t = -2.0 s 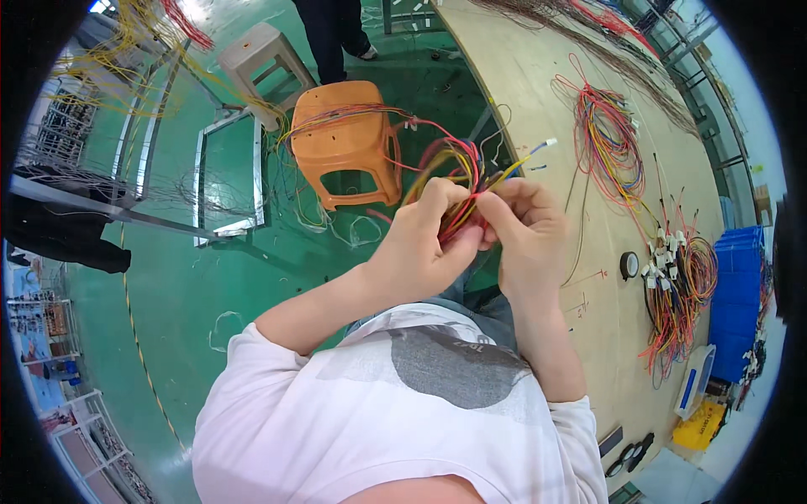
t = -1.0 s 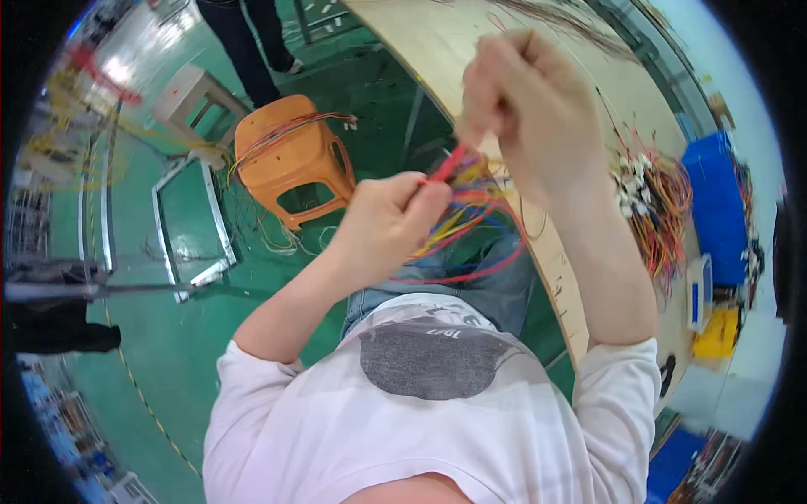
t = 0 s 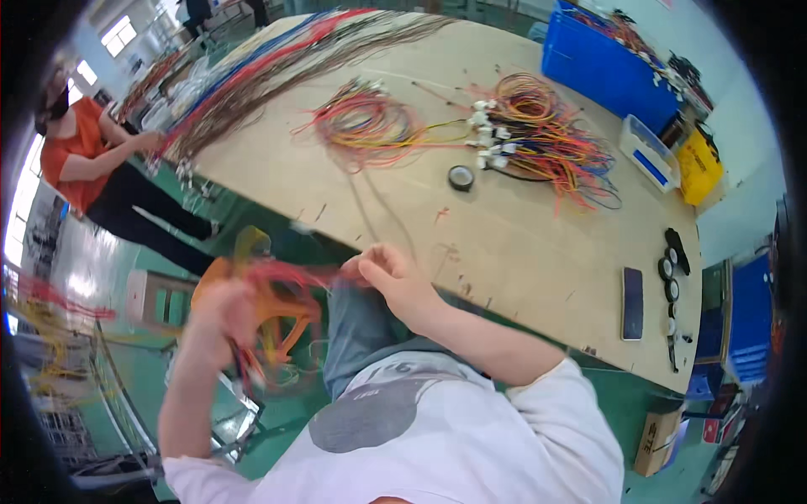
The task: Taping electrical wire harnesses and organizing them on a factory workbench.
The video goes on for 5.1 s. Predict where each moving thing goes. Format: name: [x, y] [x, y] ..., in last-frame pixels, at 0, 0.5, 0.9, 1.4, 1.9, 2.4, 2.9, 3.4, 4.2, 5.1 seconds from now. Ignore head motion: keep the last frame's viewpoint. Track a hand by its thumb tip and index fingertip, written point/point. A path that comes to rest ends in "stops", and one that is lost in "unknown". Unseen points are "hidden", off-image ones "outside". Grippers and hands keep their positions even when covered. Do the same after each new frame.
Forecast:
coiled multicolored wire harness: [271, 302] [521, 87] hidden hidden hidden hidden hidden hidden hidden hidden
long wire harness with white connectors: [226, 288] [226, 288] [226, 288] [231, 296] [208, 372] [354, 354] [354, 350] [341, 334] [326, 323] [436, 290]
left hand: [239, 285]/[242, 296] [530, 115]/[517, 106] [403, 221]/[390, 196] [250, 274]/[239, 265] [202, 363]/[213, 371] [383, 363]/[387, 367] [369, 351]/[392, 365] [370, 343]/[380, 360] [341, 325]/[355, 331] [426, 301]/[436, 296]
right hand: [364, 262]/[359, 262] [469, 303]/[464, 300] [455, 289]/[452, 287] [404, 288]/[403, 285] [391, 312]/[386, 313] [405, 230]/[383, 241] [398, 249]/[384, 248] [384, 252]/[362, 241] [408, 293]/[398, 283] [471, 238]/[467, 222]

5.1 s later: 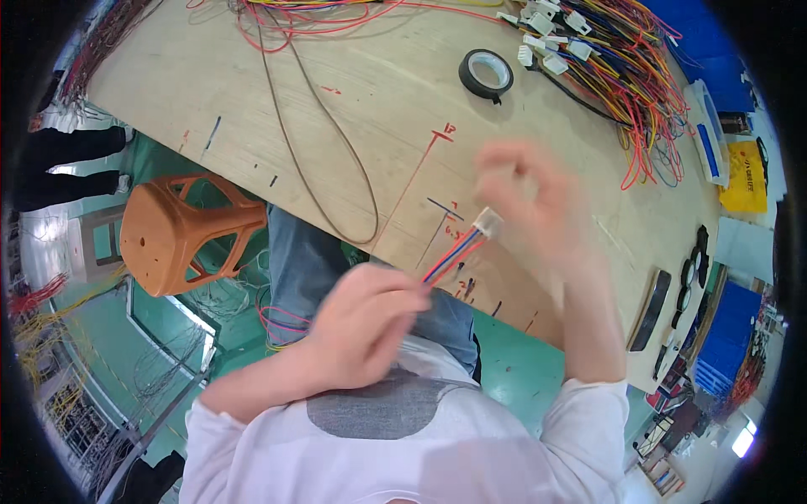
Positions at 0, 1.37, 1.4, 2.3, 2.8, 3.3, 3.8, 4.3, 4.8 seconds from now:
long wire harness with white connectors: [422, 283] [371, 366] [370, 369] [461, 328] [501, 274] [501, 266] [500, 260] [502, 260] [516, 260]
black electrical tape roll: [485, 73] [546, 260] [548, 263] [552, 357] [523, 333] [536, 328] [526, 316] stops
left hand: [404, 304]/[421, 305] [530, 277]/[538, 248] [532, 282]/[541, 252] [478, 340]/[554, 298] [492, 319]/[505, 312] [485, 271]/[484, 272] [484, 257]/[479, 258] [486, 251]/[477, 251] [506, 247]/[500, 248]
right hand: [495, 191]/[495, 163] [545, 299]/[555, 281] [545, 301]/[556, 283] [571, 362]/[568, 309] [513, 362]/[562, 313] [523, 305]/[518, 308] [509, 286]/[509, 303] [515, 280]/[509, 295] [527, 280]/[519, 290]

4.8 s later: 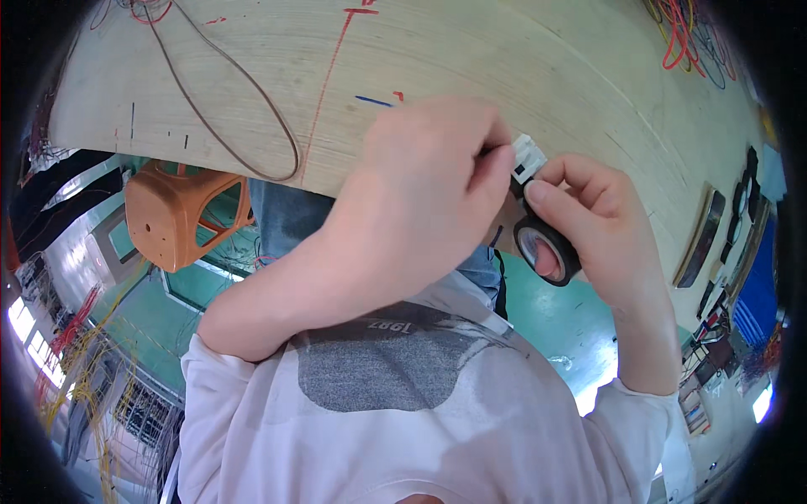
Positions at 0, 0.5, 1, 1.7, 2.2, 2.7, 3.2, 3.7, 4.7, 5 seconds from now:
long wire harness with white connectors: [518, 164] [485, 241] [409, 285] [432, 245] [391, 280] [416, 293] [256, 296] [278, 296] [366, 264] [266, 277]
black electrical tape roll: [546, 249] [465, 212] [468, 235] [450, 172] [383, 142] [450, 163] [419, 400] [479, 375] [371, 137] [432, 348]
left hand: [500, 147]/[491, 148] [474, 223]/[476, 207] [466, 235]/[472, 192] [465, 235]/[409, 117] [358, 140]/[440, 149] [454, 303]/[464, 199] [431, 361]/[421, 349] [472, 349]/[471, 318] [365, 175]/[441, 137] [449, 397]/[466, 334]
right hand: [538, 192]/[529, 206] [523, 225]/[523, 193] [499, 270]/[499, 243] [481, 258]/[506, 241] [472, 328]/[495, 295] [483, 300]/[501, 273] [485, 245]/[489, 244] [471, 198]/[466, 203] [505, 254]/[497, 240] [516, 206]/[503, 198]

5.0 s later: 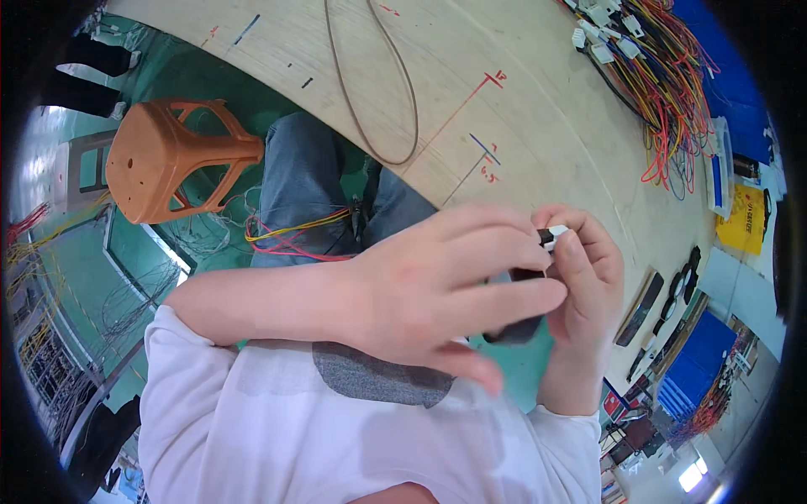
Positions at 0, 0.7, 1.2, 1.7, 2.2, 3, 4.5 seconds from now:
long wire harness with white connectors: [315, 242] [302, 234] [296, 235] [287, 234] [313, 248] [306, 252] [297, 247]
black electrical tape roll: [514, 309] [506, 205] [484, 319] [477, 214] [509, 215] [485, 256] [487, 235]
left hand: [508, 359]/[556, 286] [505, 276]/[514, 215] [464, 343]/[520, 260] [490, 263]/[494, 250] [506, 277]/[491, 181] [481, 293]/[485, 238] [466, 279]/[471, 214]
right hand: [559, 235]/[547, 231] [546, 249]/[546, 236] [548, 247]/[543, 248] [504, 259]/[518, 244] [546, 259]/[569, 266] [501, 275]/[519, 260] [497, 287]/[516, 269]

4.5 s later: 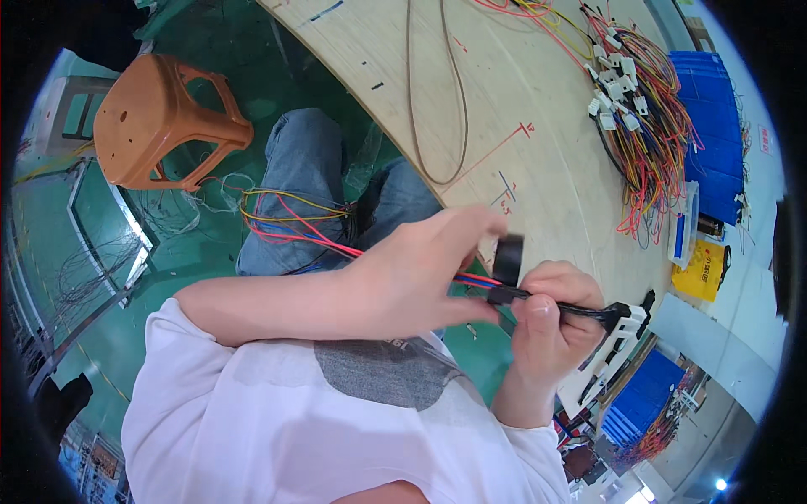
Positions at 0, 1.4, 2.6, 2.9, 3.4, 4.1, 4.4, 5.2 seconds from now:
long wire harness with white connectors: [334, 244] [433, 270] [358, 226] [345, 228] [344, 223] [319, 225] [218, 244] [282, 203]
black electrical tape roll: [508, 260] [472, 258] [455, 216] [472, 253] [421, 320] hidden hidden [338, 211]
left hand: [483, 295]/[499, 240] [466, 294]/[448, 272] [478, 275]/[481, 217] [446, 356]/[453, 278] [425, 387]/[475, 275] [319, 234]/[311, 225] [55, 245]/[69, 234] [281, 186]/[289, 171]
right hand: [524, 302]/[537, 289] [546, 276]/[542, 297] [522, 268]/[525, 275] [544, 276]/[543, 286] [546, 261]/[543, 280] [352, 249]/[359, 244] [411, 321]/[416, 320] [321, 178]/[321, 186]

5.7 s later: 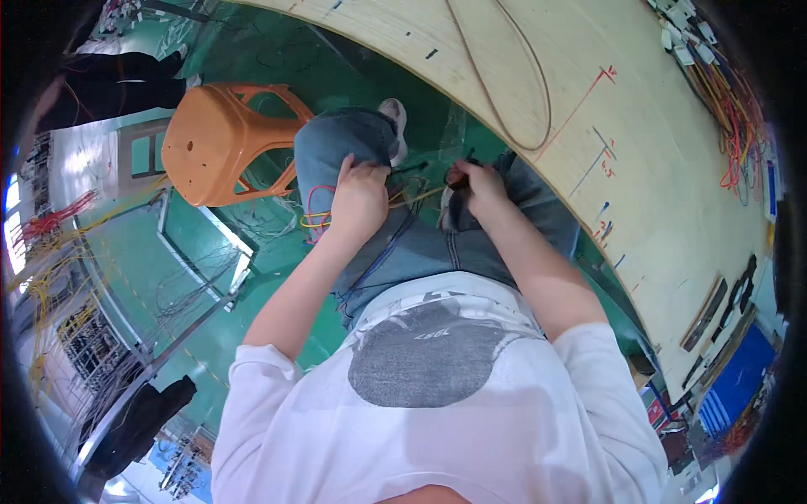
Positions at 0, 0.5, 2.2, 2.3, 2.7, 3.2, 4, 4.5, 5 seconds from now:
long wire harness with white connectors: [388, 195] [384, 253] [352, 249] [352, 251] [345, 245] [357, 237] [333, 241] [360, 207] [369, 228]
black electrical tape roll: [460, 178] [420, 239] [403, 286] [402, 284] [402, 270] [352, 255] [327, 212] [457, 236] [460, 294]
left hand: [381, 183]/[388, 168] [387, 236]/[385, 225] [333, 284]/[342, 228] [335, 286]/[342, 228] [358, 318]/[357, 255] [341, 269]/[324, 236] [352, 255]/[324, 236] [423, 266]/[428, 266] [389, 298]/[391, 291]
right hand: [457, 163]/[456, 162] [401, 262]/[403, 226] [412, 243]/[393, 236] [413, 242]/[392, 234] [400, 234]/[383, 223] [415, 220]/[413, 182] [343, 219]/[344, 157] [434, 285]/[454, 237] [422, 321]/[430, 318]

